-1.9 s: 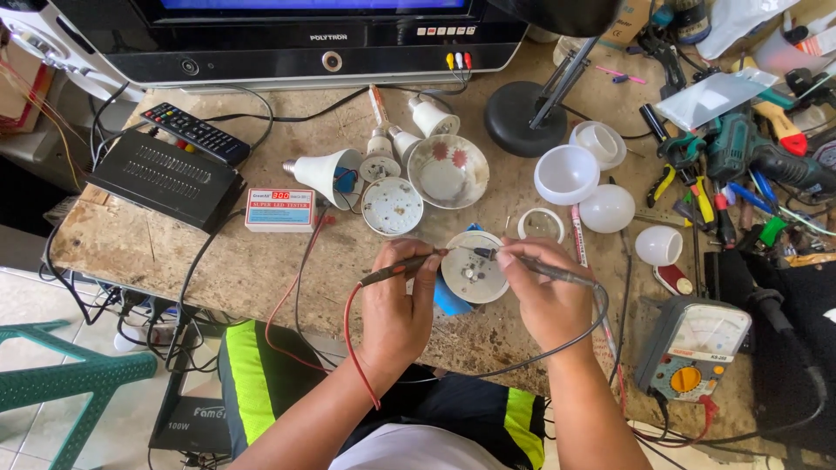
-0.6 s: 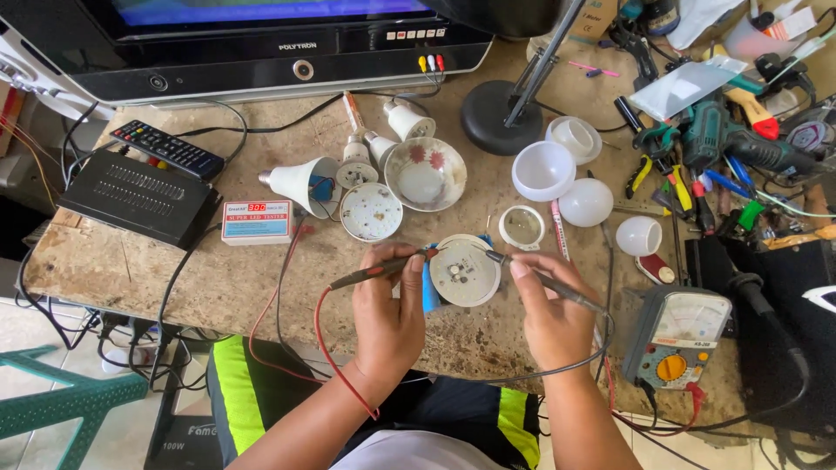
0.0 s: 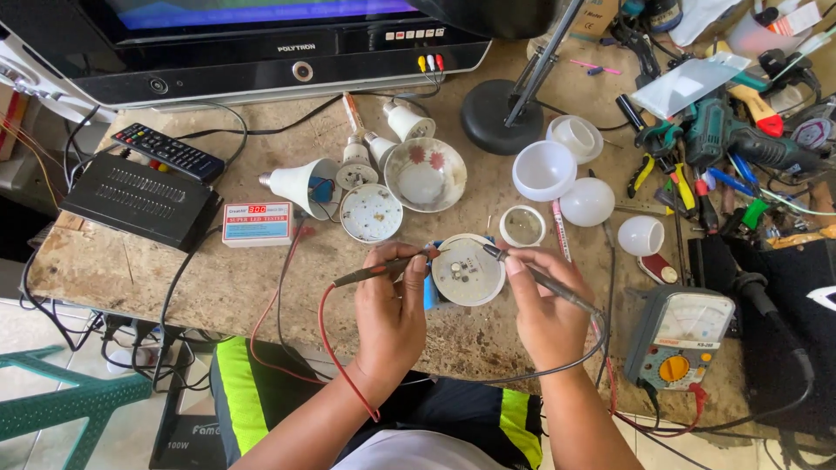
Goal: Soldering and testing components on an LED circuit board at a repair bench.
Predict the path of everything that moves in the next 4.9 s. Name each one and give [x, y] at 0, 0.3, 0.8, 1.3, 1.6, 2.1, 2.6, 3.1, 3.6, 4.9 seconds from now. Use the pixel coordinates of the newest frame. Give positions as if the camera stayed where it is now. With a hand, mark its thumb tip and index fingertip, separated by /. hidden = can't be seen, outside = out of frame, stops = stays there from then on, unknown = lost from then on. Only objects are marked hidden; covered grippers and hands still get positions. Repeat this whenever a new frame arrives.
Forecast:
red-lead test probe: [379, 269] [385, 266] [392, 268] [395, 269] [382, 280] [388, 278] [387, 280] [386, 281] [377, 313] [398, 267]
black-lead test probe: [543, 278] [539, 276] [533, 274] [532, 274] [531, 264] [531, 265] [530, 266] [533, 267] [543, 246] [540, 281]
left hand: [410, 260]/[411, 254] [416, 257]/[414, 252] [428, 257]/[423, 253] [428, 257]/[423, 253] [414, 267]/[412, 261] [420, 265]/[418, 261] [420, 264]/[418, 262] [421, 266]/[418, 263] [409, 300]/[410, 289] [430, 257]/[430, 253]
right hand: [510, 264]/[508, 257] [508, 266]/[506, 260] [498, 265]/[496, 259] [495, 260]/[495, 257] [493, 255]/[493, 251] [492, 256]/[494, 252] [495, 258]/[495, 253] [490, 259]/[491, 254] [520, 236]/[513, 233] [507, 271]/[507, 266]

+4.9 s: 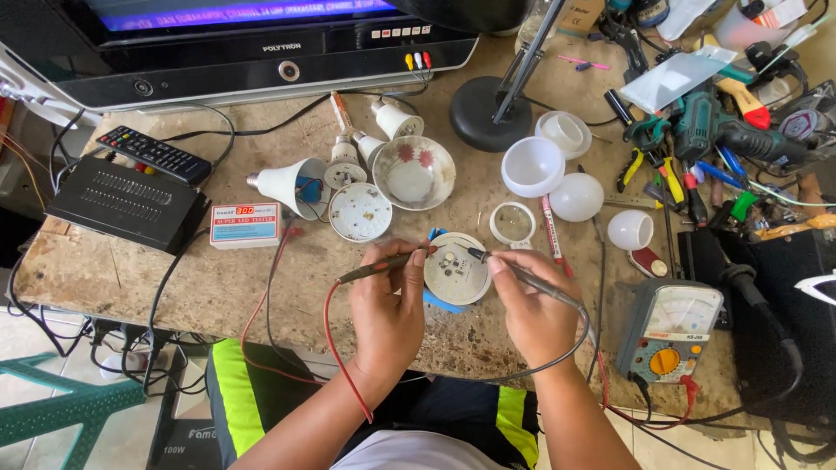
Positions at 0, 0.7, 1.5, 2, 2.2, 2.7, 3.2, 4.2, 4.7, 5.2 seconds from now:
red-lead test probe: [383, 265] [383, 270] [378, 269] [377, 270] [373, 270] [368, 271] [369, 270] [360, 294] [364, 277] [370, 282]
black-lead test probe: [526, 277] [523, 277] [519, 263] [522, 263] [522, 260] [518, 246] [515, 248] [502, 268] [494, 286] [566, 223]
blue bulb holder box: [441, 299] [441, 299] [441, 299] [441, 299] [441, 299] [441, 299] [441, 299] [429, 292] [428, 296] [427, 275]
left hand: [415, 254]/[414, 251] [418, 257]/[416, 251] [406, 257]/[406, 254] [407, 258]/[405, 254] [407, 255]/[410, 253] [398, 261]/[401, 261] [400, 259]/[400, 259] [391, 283]/[393, 276] [397, 266]/[398, 260] [403, 270]/[404, 260]
right hand: [493, 267]/[493, 262] [489, 265]/[488, 257] [484, 260]/[484, 252] [487, 260]/[487, 250] [485, 256]/[484, 248] [483, 245]/[482, 239] [478, 248]/[478, 242] [449, 310]/[478, 268] [427, 301]/[479, 278] [558, 221]/[559, 187]

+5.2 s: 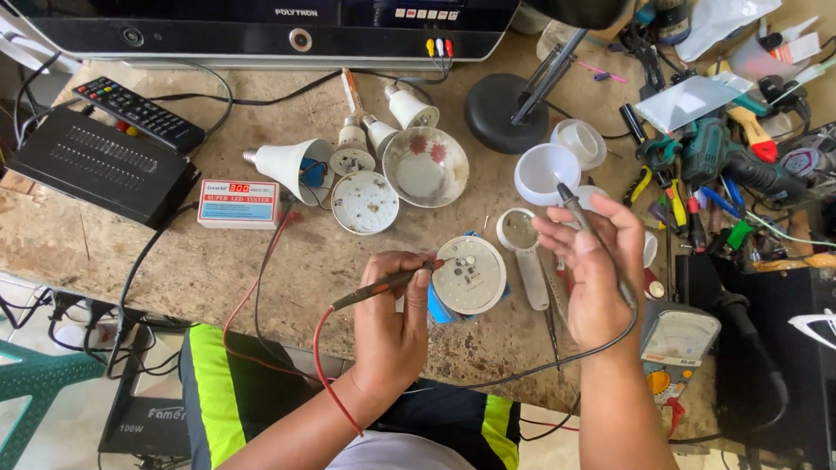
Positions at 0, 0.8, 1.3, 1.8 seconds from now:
black-lead test probe: [594, 242] [551, 241] stops
right hand: [587, 239]/[590, 203] [512, 246]/[506, 243] [508, 249]/[503, 245] [506, 255]/[504, 248]

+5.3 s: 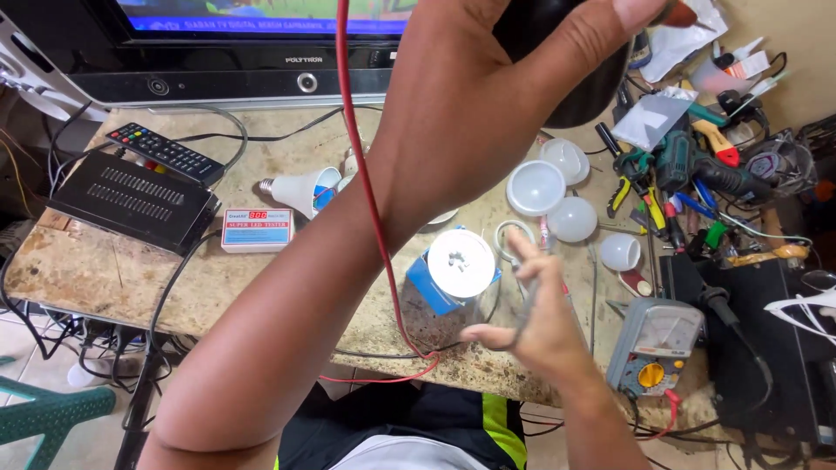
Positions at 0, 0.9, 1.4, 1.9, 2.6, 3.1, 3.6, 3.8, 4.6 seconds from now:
red-lead test probe: hidden [359, 236] [369, 241] [382, 243] [380, 251] [378, 235] [380, 233] [380, 230] [385, 222]
black-lead test probe: [529, 304] [516, 270] [507, 247] [500, 264] [501, 274] [560, 223] [537, 213] [529, 216] [522, 213]
opened bulb with round white LED board: [461, 262] [461, 262] [453, 227] [454, 231] [456, 239] stops
blue bulb holder box: [438, 287] [438, 287] [428, 254] [429, 262] stops
right hand: [469, 328]/[520, 275] [451, 283]/[502, 265] [450, 269]/[498, 238] [443, 267]/[488, 258] [446, 278]/[487, 260] [546, 215]/[553, 195] [505, 212]/[505, 211] [497, 217]/[497, 216] [490, 215]/[489, 215]

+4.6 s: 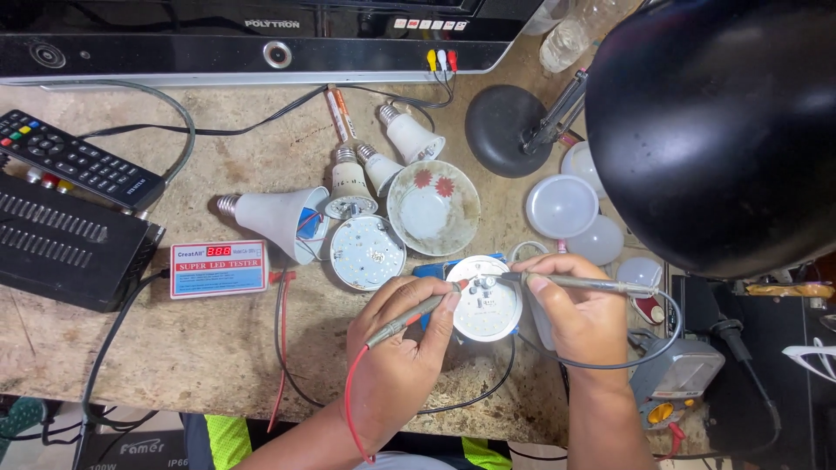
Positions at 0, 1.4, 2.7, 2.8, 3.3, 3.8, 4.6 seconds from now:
red-lead test probe: [411, 316] [402, 329] [398, 345] [400, 345] [402, 348] [418, 380] [429, 368]
black-lead test probe: [575, 282] [565, 254] [561, 262] [561, 262] [557, 264] [560, 264] [597, 308]
left hand: [450, 296]/[452, 294] [442, 319]/[444, 310] [442, 332]/[438, 331] [444, 332]/[439, 331] [446, 338]/[448, 333] [459, 369]/[458, 354] [472, 350]/[466, 348]
right hand: [533, 278]/[531, 276] [519, 265]/[511, 267] [513, 281]/[508, 283] [513, 282]/[507, 283] [512, 282]/[505, 282] [517, 281]/[511, 285] [550, 311]/[542, 313]

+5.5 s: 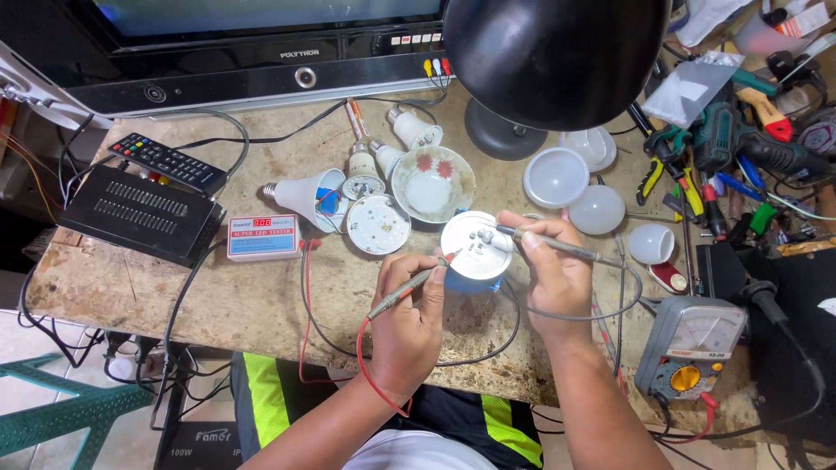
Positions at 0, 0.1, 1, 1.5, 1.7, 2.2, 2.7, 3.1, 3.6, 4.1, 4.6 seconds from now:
red-lead test probe: [406, 289] [403, 285] [392, 269] [397, 269] [398, 270] [398, 270] [390, 280] [389, 281] [389, 282] [384, 292] [397, 274]
black-lead test probe: [555, 244] [559, 243] [553, 254] [539, 233] [535, 233] [533, 235] [530, 224] [523, 223] [522, 224] [526, 223] [547, 249]
left hand: [435, 273]/[435, 265] [431, 273]/[432, 265] [423, 251]/[422, 249] [424, 249]/[424, 249] [426, 249]/[424, 250] [428, 250]/[427, 251] [417, 259]/[418, 261] [417, 261]/[417, 261] [415, 262]/[416, 262] [415, 271]/[417, 266] [426, 259]/[428, 253]
right hand: [527, 237]/[523, 233] [532, 238]/[529, 234] [525, 244]/[523, 241] [502, 228]/[501, 227] [498, 230]/[498, 229] [495, 230]/[496, 229] [487, 228]/[487, 229] [481, 229]/[481, 228] [482, 230]/[481, 229] [488, 228]/[484, 227] [513, 242]/[505, 240]

